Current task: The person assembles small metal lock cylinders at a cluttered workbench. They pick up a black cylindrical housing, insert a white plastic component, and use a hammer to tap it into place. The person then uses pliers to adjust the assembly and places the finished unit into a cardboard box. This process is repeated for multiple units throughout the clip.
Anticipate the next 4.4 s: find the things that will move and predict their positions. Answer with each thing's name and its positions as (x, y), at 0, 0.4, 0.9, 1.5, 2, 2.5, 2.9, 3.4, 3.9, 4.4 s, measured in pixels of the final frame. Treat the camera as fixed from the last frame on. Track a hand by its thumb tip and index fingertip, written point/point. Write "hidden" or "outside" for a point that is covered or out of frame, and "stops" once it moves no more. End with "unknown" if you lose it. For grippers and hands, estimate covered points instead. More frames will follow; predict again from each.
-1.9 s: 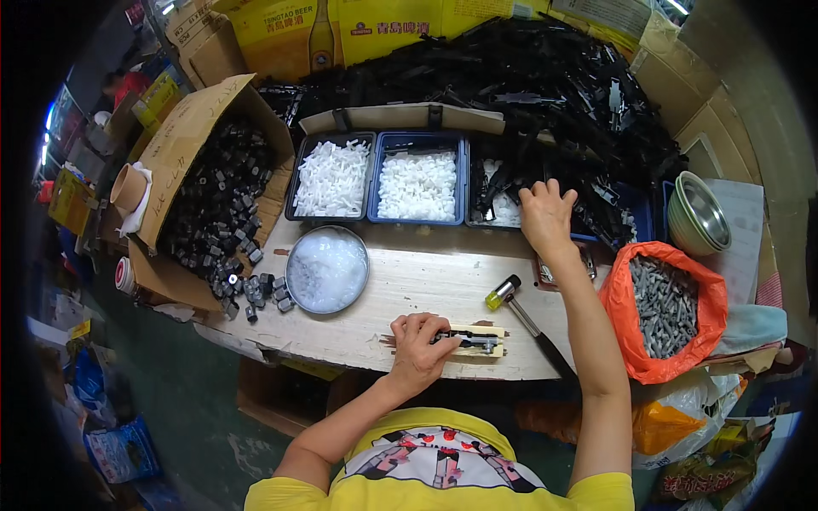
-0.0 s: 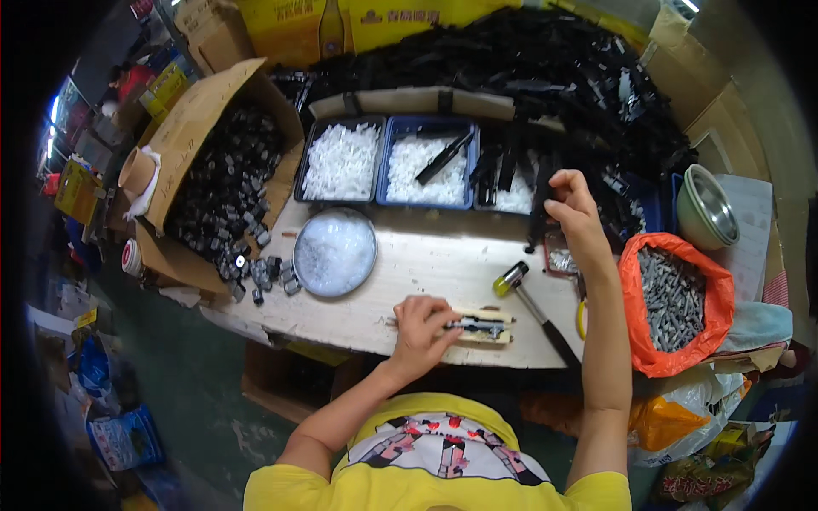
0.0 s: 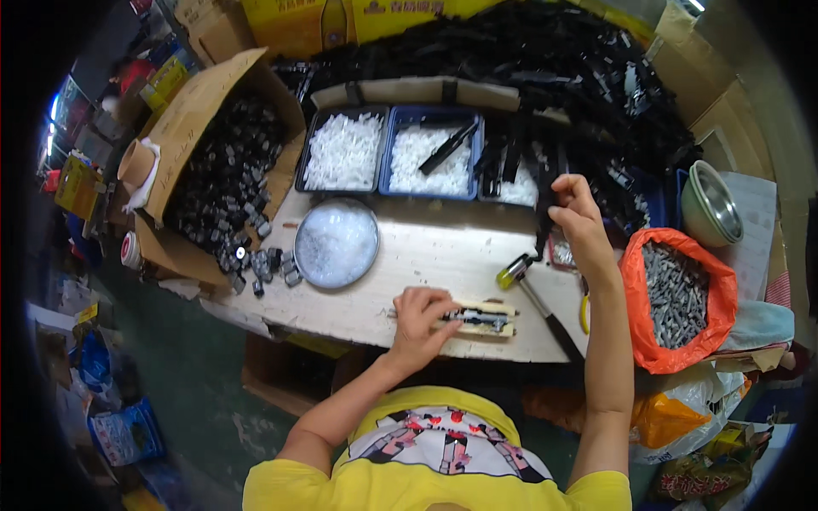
yellow-faced mallet with black grip: (539, 307) (539, 307) (539, 307) (539, 307) (535, 299) (545, 346) (542, 353) (506, 316) (496, 318) (537, 307)
flat black plastic cover plate: (544, 211) (497, 295) (484, 304) (456, 313) (467, 316) (471, 316) (471, 315) (462, 315) (459, 314) (475, 314)
left hand: (457, 325)/(455, 310) (428, 321)/(423, 308) (417, 322)/(415, 312) (416, 323)/(414, 312) (434, 324)/(459, 310) (433, 325)/(465, 318) (434, 322)/(468, 314) (434, 321)/(444, 281) (424, 331)/(407, 286) (463, 323)/(478, 293)
right hand: (552, 214)/(553, 186) (498, 298)/(504, 273) (481, 323)/(484, 286) (453, 325)/(445, 301) (523, 301)/(527, 281) (534, 341)/(534, 322) (515, 340)/(522, 336) (487, 308)/(495, 308) (467, 300)/(474, 300) (554, 298)/(558, 285)

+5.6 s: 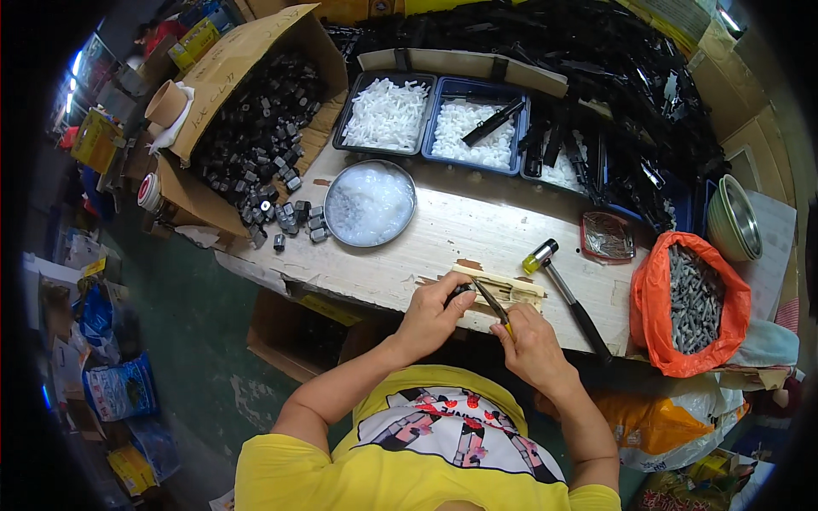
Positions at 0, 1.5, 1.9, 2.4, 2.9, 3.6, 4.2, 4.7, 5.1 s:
yellow-handled pliers: (502, 317) (620, 279) stops
long black plastic housing: (493, 123) (492, 122) (512, 171) (497, 287) stops
small gray metal motor: hidden (321, 234) (319, 252) (436, 268) (452, 280) (468, 283) stops
small white plastic gear: hidden hidden hidden hidden hidden hidden hidden (467, 140) (487, 205)
left hand: (472, 296)/(469, 288) (327, 243)/(320, 230) (327, 261)/(322, 249) (434, 278)/(436, 263) (450, 290)/(453, 273) (462, 284)/(460, 278) (478, 161)/(470, 157) (470, 142)/(470, 138) (488, 214)/(495, 202)
right hand: (494, 331)/(506, 324) (496, 145)/(487, 136) (506, 187)/(501, 180) (483, 300)/(479, 288) (473, 303)/(473, 276) (489, 291)/(487, 278) (602, 240)/(604, 238) (607, 237)/(605, 233) (570, 249)/(568, 249)

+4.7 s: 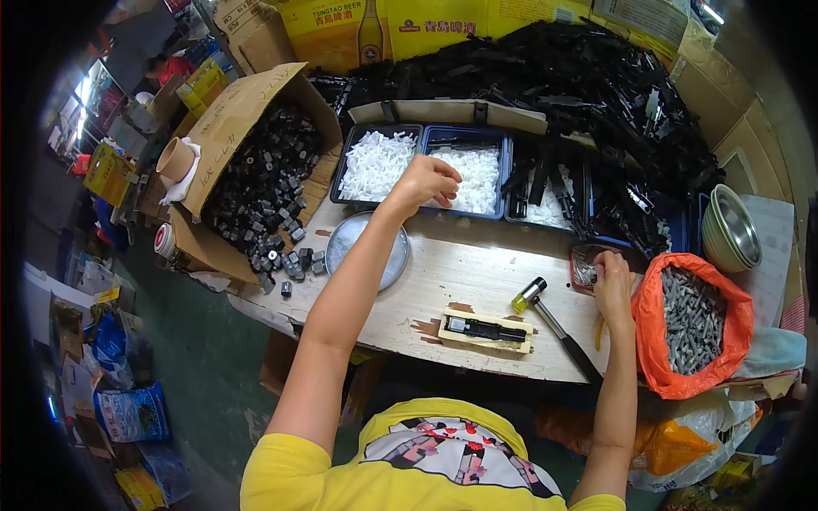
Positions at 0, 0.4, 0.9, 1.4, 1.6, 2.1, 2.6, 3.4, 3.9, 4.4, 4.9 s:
small white plastic gear: (455, 187) (474, 250) (484, 313) (483, 314) (482, 313) (477, 312) hidden hidden hidden hidden hidden
thin metal pin: hidden (557, 283) (489, 306) (486, 310) (485, 309) (482, 313) hidden hidden hidden hidden hidden
small white plastic gear: hidden hidden hidden hidden hidden hidden hidden hidden (552, 198) (518, 292) (505, 313)
thin metal pin: hidden hidden hidden hidden hidden hidden hidden hidden hidden (536, 286) (510, 310)
left hand: (457, 188)/(458, 184) (475, 259)/(481, 247) (482, 320)/(491, 290) (485, 322)/(489, 290) (481, 320)/(485, 294) (475, 321)/(478, 305) (465, 326)/(471, 311) (542, 212)/(547, 210) (553, 199)/(553, 197) (514, 288)/(520, 280) (498, 317)/(505, 308)
right hand: (600, 267)/(598, 263) (559, 284)/(557, 285) (495, 305)/(494, 306) (487, 310)/(489, 310) (489, 311)/(490, 307) (484, 317)/(488, 312) (485, 329)/(479, 323) (585, 276)/(586, 268) (598, 267)/(599, 267) (540, 291)/(543, 291) (514, 306)/(519, 307)

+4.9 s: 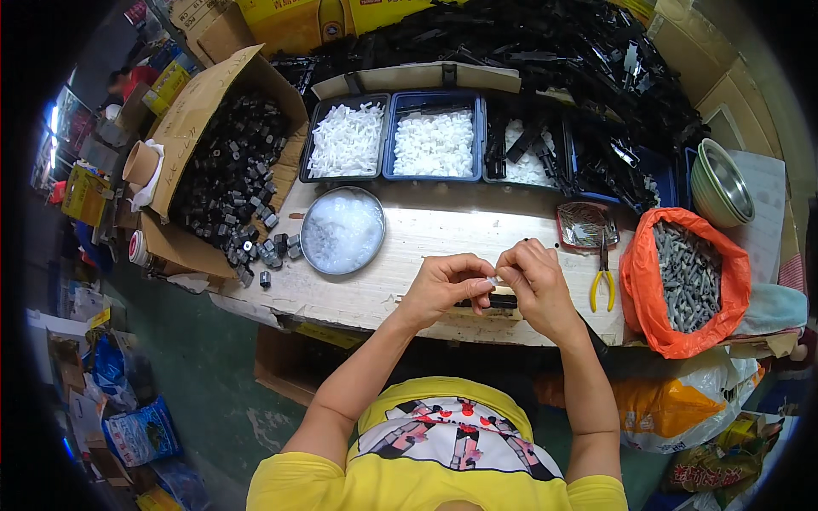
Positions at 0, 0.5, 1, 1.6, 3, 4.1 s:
small white plastic gear: (493, 280) (491, 275) (474, 295) hidden hidden hidden
left hand: (486, 284)/(493, 274) (481, 279)/(486, 273) (468, 311)/(468, 288) (469, 307)/(466, 294) (585, 172)/(588, 144) (593, 186)/(585, 156)
right hand: (502, 271)/(508, 271) (497, 286)/(499, 279) (482, 306)/(478, 301) (542, 272)/(540, 264) (604, 184)/(634, 169) (602, 202)/(639, 170)

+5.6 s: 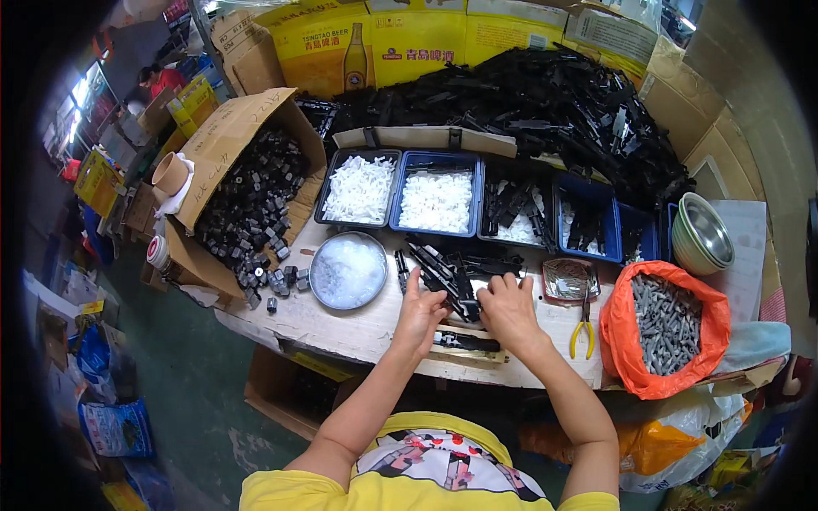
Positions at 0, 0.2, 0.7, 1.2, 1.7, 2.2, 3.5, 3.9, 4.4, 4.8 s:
small bunch of black plastic strips: (584, 224) (584, 224) (585, 222) (588, 217) (593, 218) (495, 267) (490, 261) hidden hidden hidden
left hand: (443, 293)/(417, 267) (436, 293)/(404, 257) (557, 233)/(564, 222) (532, 230)/(537, 226) (472, 227)/(479, 223) (453, 290)/(451, 264) (489, 299)/(489, 293) (582, 225)/(583, 224) (571, 221)/(577, 223) (553, 224)/(559, 221)
right hand: (486, 310)/(486, 298) (478, 277)/(483, 254) (570, 245)/(589, 234) (587, 228)/(597, 213) (597, 240)/(603, 216) (507, 299)/(504, 259) (505, 260)/(504, 254) (558, 297)/(560, 294) (547, 284)/(548, 280) (548, 287)/(547, 280)

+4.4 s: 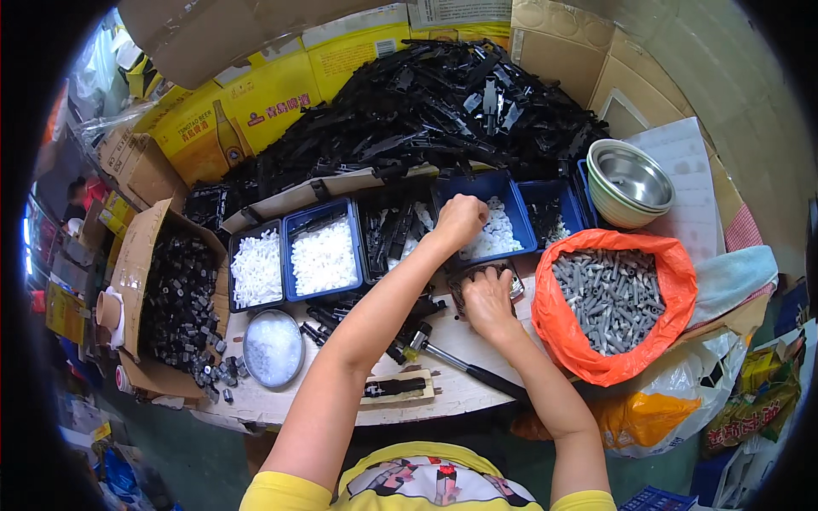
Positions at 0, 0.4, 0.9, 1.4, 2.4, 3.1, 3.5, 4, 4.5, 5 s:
small white plastic gear: hidden (444, 243) (399, 362) (392, 376) (383, 378) hidden hidden hidden hidden hidden
thin metal pin: hidden hidden (442, 312) (392, 368) (386, 381) hidden hidden hidden hidden hidden
left hand: (475, 221)/(483, 220) (438, 243)/(446, 236) (389, 362)/(393, 355) (384, 377)/(386, 371) (378, 383)/(376, 374) (387, 392)/(385, 387) (395, 390)/(392, 382) (349, 350)/(343, 340) (273, 271)/(277, 269) (278, 267)/(278, 261)
right hand: (469, 295)/(470, 291) (470, 299)/(468, 291) (447, 316)/(445, 310) (393, 362)/(392, 352) (393, 387)/(391, 381) (402, 388)/(402, 385) (540, 303)/(541, 301) (604, 303)/(611, 289) (611, 297)/(615, 288) (618, 292)/(622, 281)

